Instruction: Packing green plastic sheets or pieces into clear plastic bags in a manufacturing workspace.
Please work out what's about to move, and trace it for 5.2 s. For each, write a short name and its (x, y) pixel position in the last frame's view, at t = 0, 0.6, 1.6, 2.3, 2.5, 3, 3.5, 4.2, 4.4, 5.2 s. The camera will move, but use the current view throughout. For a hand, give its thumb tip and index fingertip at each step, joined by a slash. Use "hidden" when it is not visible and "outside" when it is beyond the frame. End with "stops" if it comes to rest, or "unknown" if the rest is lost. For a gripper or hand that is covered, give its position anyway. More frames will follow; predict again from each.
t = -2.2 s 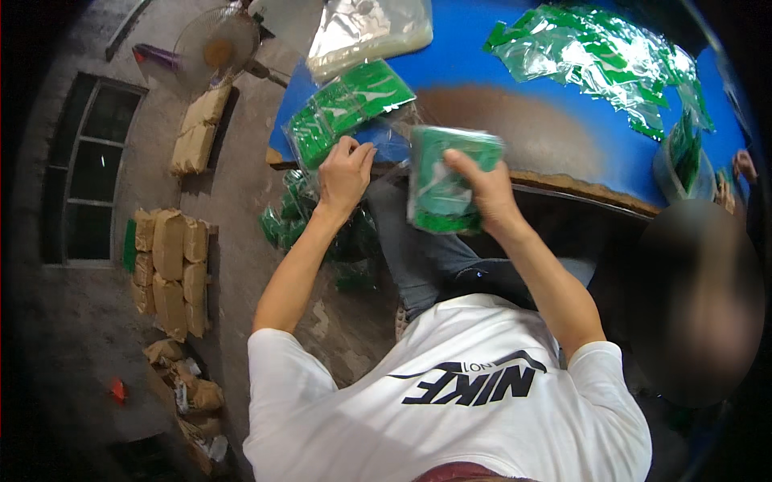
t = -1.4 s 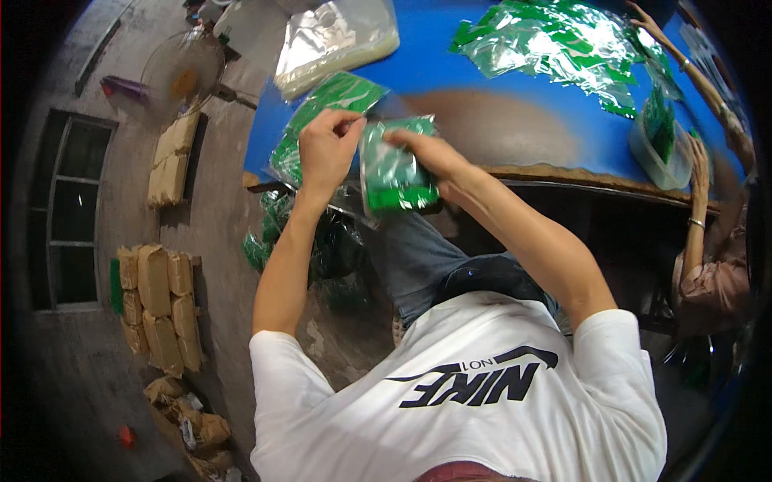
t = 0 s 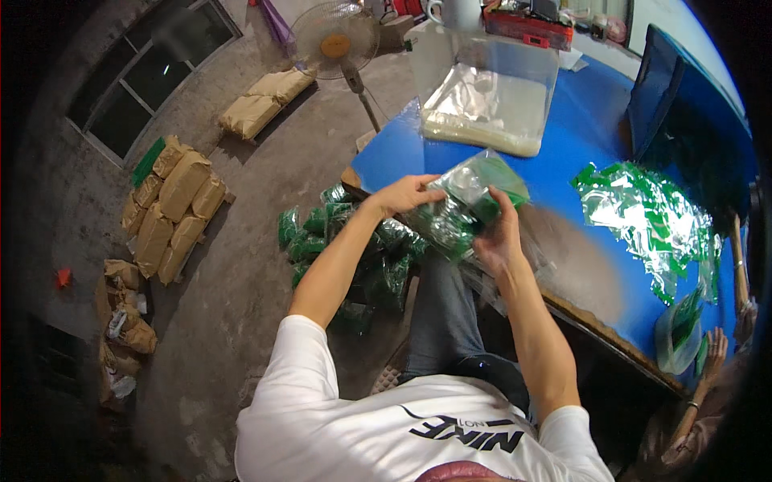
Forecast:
large clear plastic bag of green pouches: (464, 207) (484, 214) (503, 228) (504, 215) (495, 210) (457, 180) stops
stack of green plastic pouches: (473, 196) (496, 211) hidden hidden hidden hidden hidden hidden hidden hidden
stack of green plastic pouches: (685, 319) (685, 319) (685, 319) (685, 319) (685, 319) (688, 322) (584, 253) (573, 243) (575, 244) (579, 238)
left hand: (447, 194)/(450, 182) (477, 204)/(481, 172) (489, 189)/(490, 179) (480, 190)/(475, 178) (496, 189)/(494, 153) (488, 221)/(509, 193) (570, 273)/(582, 202) (558, 275)/(568, 217) (557, 281)/(569, 225) (565, 245)/(571, 230)
right hand: (490, 184)/(468, 182) (530, 189)/(529, 203) (551, 204)/(542, 224) (509, 249)/(500, 255) (578, 282)/(593, 278) (698, 326)/(698, 330) (597, 257)/(599, 234) (560, 284)/(597, 235) (557, 285)/(597, 237) (564, 270)/(614, 244)

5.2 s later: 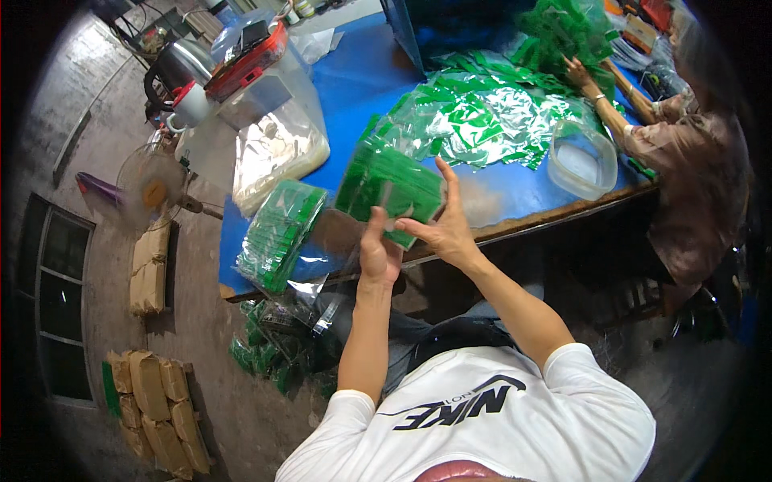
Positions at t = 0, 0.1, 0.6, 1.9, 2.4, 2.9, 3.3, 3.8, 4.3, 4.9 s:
large clear plastic bag of green pouches: (281, 235) (281, 235) (281, 235) (281, 235) (283, 234) (284, 229) (300, 226) (309, 232) (315, 228) (341, 229)
stack of green plastic pouches: (391, 193) (386, 201) (436, 198) (393, 258) (392, 197) (337, 233) (316, 219) (309, 218) (312, 219) hidden
left hand: (386, 209)/(388, 190) (365, 208)/(378, 190) (395, 194)/(382, 164) (366, 237)/(363, 219) (311, 262)/(310, 248) (296, 240)/(292, 238) (304, 221)/(301, 219) (260, 220)/(275, 213) (271, 219)/(284, 209) (323, 233)/(317, 192)
right hand: (397, 229)/(435, 162) (396, 230)/(430, 164) (481, 202)/(432, 194) (412, 265)/(411, 200) (403, 209)/(425, 158) (333, 233)/(346, 222) (300, 217)/(328, 204) (306, 204)/(326, 198) (329, 232)/(346, 193) (379, 222)/(374, 218)

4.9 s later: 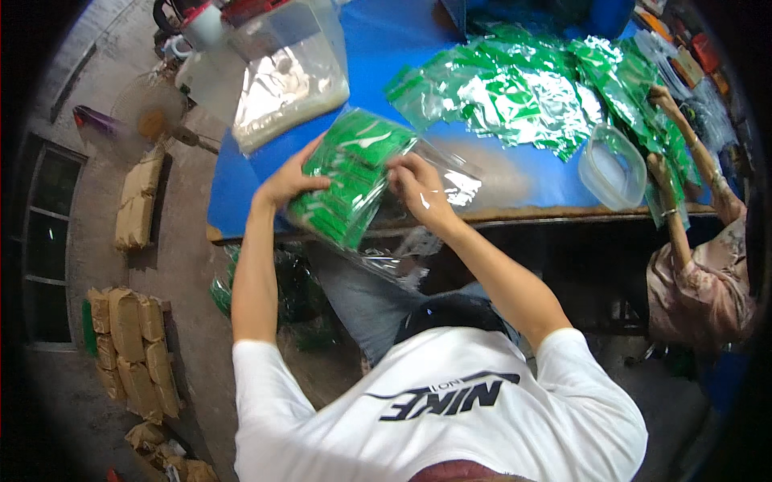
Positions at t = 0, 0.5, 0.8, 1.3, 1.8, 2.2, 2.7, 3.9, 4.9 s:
large clear plastic bag of green pouches: (352, 178) (344, 166) (345, 165) (343, 169) (355, 164) (368, 164) (363, 168) (348, 152) (362, 219)
thin clear adhesive backing strip: hidden hidden hidden (337, 277) (346, 260) (577, 283) hidden hidden hidden
left hand: (331, 179)/(329, 134) (331, 221)/(278, 197) (350, 271)/(319, 257) (339, 282)/(332, 278) (299, 190)/(290, 178) (291, 179)/(284, 170) (315, 259)/(324, 249) (242, 144)/(247, 144) (287, 238)/(299, 257)
right hand: (395, 178)/(389, 173) (371, 219)/(359, 213) (351, 227)/(334, 221) (346, 273)/(335, 263) (362, 285)/(358, 277) (583, 319)/(586, 311) (460, 208)/(450, 196) (415, 62)/(417, 65) (433, 194)/(441, 208)

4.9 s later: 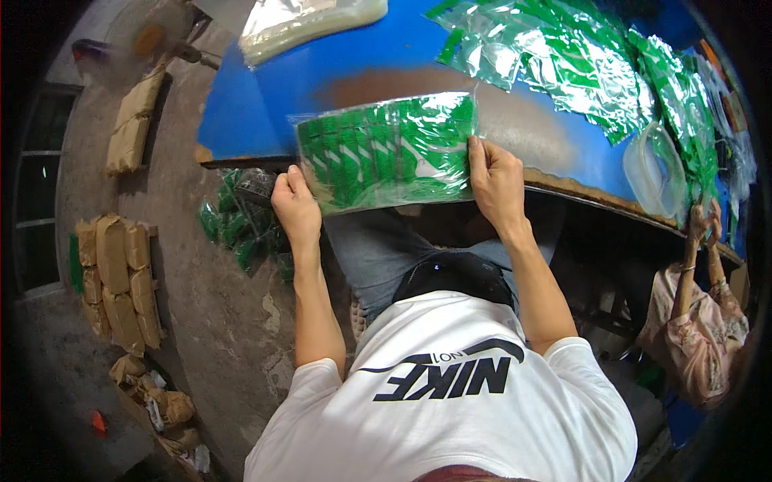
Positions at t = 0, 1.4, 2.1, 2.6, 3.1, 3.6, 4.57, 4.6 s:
large clear plastic bag of green pouches: (386, 153) (341, 213) hidden hidden hidden hidden hidden hidden
loose bunch of green and clear pouches: hidden hidden hidden hidden hidden (388, 171) (414, 168) (421, 167)
left hand: (289, 165)/(300, 188) (273, 219)/(295, 194) (294, 162)/(314, 131) (472, 68)/(453, 32) (477, 80)/(458, 41) (401, 185)/(400, 177) (430, 187)/(425, 168) (434, 188)/(430, 169)
right hand: (473, 141)/(476, 158) (354, 159)/(368, 143) (502, 83)/(530, 49) (505, 86)/(539, 71) (572, 105)/(571, 101) (468, 132)/(472, 99) (494, 155)/(492, 118) (485, 172)/(477, 137)

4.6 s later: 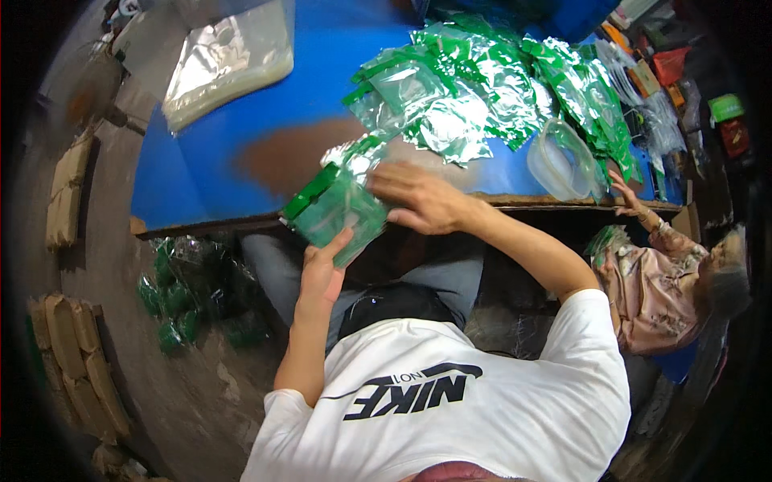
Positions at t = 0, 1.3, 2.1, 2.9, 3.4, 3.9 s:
loose bunch of green and clear pouches: (334, 214) (304, 225) (334, 218) (346, 220) (330, 222) (313, 239)
left hand: (349, 232)/(343, 215) (320, 243)/(313, 223) (346, 240)/(341, 221) (347, 246)/(346, 225) (326, 251)/(325, 225) (306, 267)/(313, 239)
right hand: (393, 207)/(381, 176) (357, 221)/(342, 190) (390, 188)/(384, 161) (394, 107)/(399, 86) (394, 119)/(409, 83) (367, 179)/(359, 149)

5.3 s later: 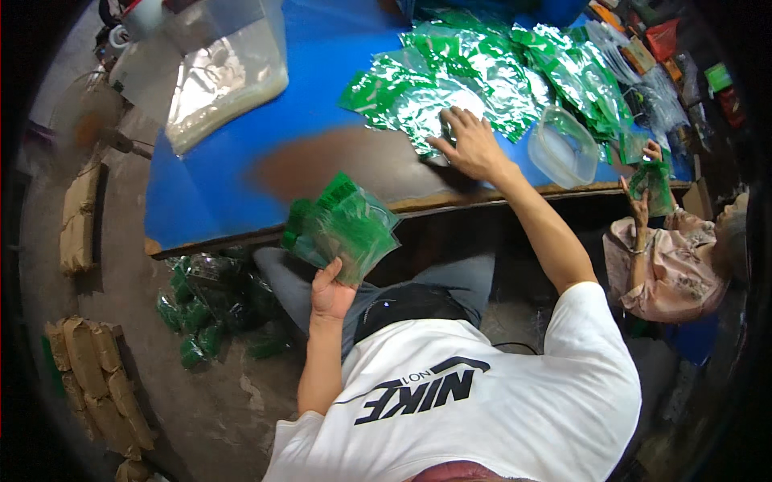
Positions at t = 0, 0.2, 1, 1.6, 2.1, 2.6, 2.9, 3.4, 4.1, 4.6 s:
loose bunch of green and clear pouches: (343, 229) (346, 231) (351, 224) (344, 234) (327, 225) (337, 227) (290, 256) (285, 242) (303, 233) (320, 229)
green printed plastic pouch: hidden hidden hidden (369, 109) (374, 137) (340, 148) (324, 181) hidden hidden hidden
clear pouch with green header: hidden hidden hidden hidden hidden (392, 101) (392, 101) (392, 101) (392, 101) (353, 156)
left hand: (338, 260)/(340, 238) (339, 264)/(343, 239) (346, 254)/(355, 228) (336, 268)/(345, 239) (325, 265)/(328, 238) (334, 262)/(339, 235) (297, 300)/(295, 264) (286, 289)/(286, 251) (299, 273)/(302, 246) (322, 267)/(321, 239)
right hand: (429, 143)/(445, 106) (413, 190)/(430, 141) (405, 147)/(413, 117) (400, 174)/(396, 133) (379, 165)/(377, 134) (373, 177)/(361, 146) (352, 227)/(336, 191) (353, 217)/(363, 188) (358, 178)/(364, 172) (358, 189)/(349, 174)

